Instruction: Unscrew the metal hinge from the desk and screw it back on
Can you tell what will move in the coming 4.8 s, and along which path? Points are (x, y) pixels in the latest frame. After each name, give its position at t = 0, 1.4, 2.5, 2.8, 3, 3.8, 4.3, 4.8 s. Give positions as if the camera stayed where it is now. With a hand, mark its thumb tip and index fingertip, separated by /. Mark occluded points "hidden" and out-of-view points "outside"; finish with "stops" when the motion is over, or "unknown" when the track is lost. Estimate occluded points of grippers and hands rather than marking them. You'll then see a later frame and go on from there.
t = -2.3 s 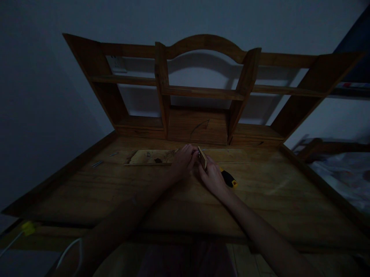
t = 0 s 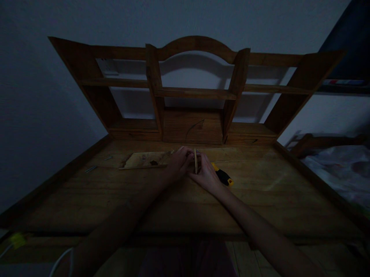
right hand: (187, 172)/(193, 156) (187, 172)/(191, 156) (194, 161)/(190, 160) (195, 161)/(191, 157) (195, 161)/(191, 159) (195, 161)/(194, 164) stops

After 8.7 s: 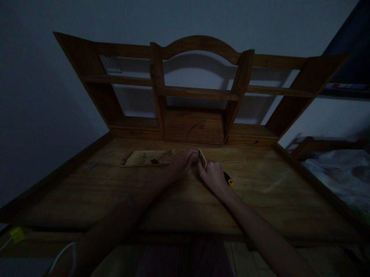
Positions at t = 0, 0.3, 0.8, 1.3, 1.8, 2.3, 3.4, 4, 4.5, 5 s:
right hand: (199, 161)/(199, 165) (198, 161)/(200, 166) (197, 162)/(198, 163) (196, 161)/(196, 168) (195, 161)/(192, 160) (194, 161)/(193, 160) (194, 160)/(193, 159) (192, 161)/(191, 166) unknown

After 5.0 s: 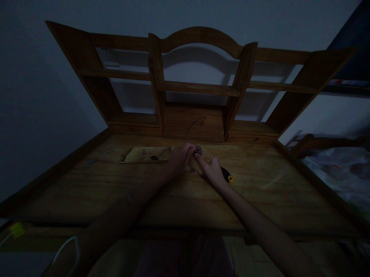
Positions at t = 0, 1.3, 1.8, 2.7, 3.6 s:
metal hinge: (198, 150) (203, 151) (203, 150) (206, 150) (203, 151)
left hand: (192, 150)/(195, 150) (194, 153)/(200, 151) (194, 152)/(200, 149) (191, 160)/(205, 148) (192, 155)/(201, 146)
right hand: (196, 155)/(193, 155) (202, 150)/(199, 153) (203, 149)/(200, 152) (210, 148)/(203, 152) (206, 147)/(202, 155)

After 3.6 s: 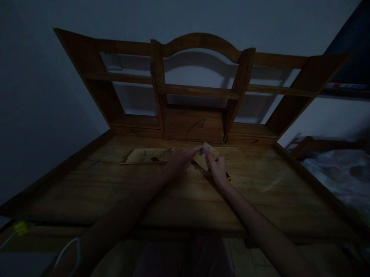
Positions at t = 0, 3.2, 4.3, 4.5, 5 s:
metal hinge: (203, 153) (199, 147) (194, 144) (191, 145) (195, 149)
left hand: (192, 156)/(201, 147) (197, 148)/(196, 148) (192, 147)/(192, 143) (190, 146)/(190, 144) (197, 149)/(193, 143)
right hand: (205, 149)/(202, 156) (211, 149)/(208, 163) stops

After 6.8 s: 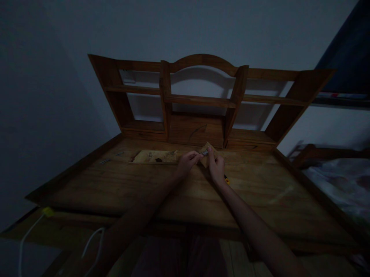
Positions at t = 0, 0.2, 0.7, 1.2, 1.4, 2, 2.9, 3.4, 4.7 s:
left hand: (202, 155)/(199, 160) (202, 154)/(198, 160) (198, 151)/(196, 159) (197, 152)/(198, 153) (197, 152)/(198, 153) (197, 152)/(197, 152) (194, 150)/(196, 150) stops
right hand: (209, 149)/(208, 162) (208, 150)/(205, 162) (207, 150)/(204, 160) (203, 151)/(203, 164) (204, 151)/(203, 162) (206, 151)/(202, 162) (202, 152)/(200, 157) stops

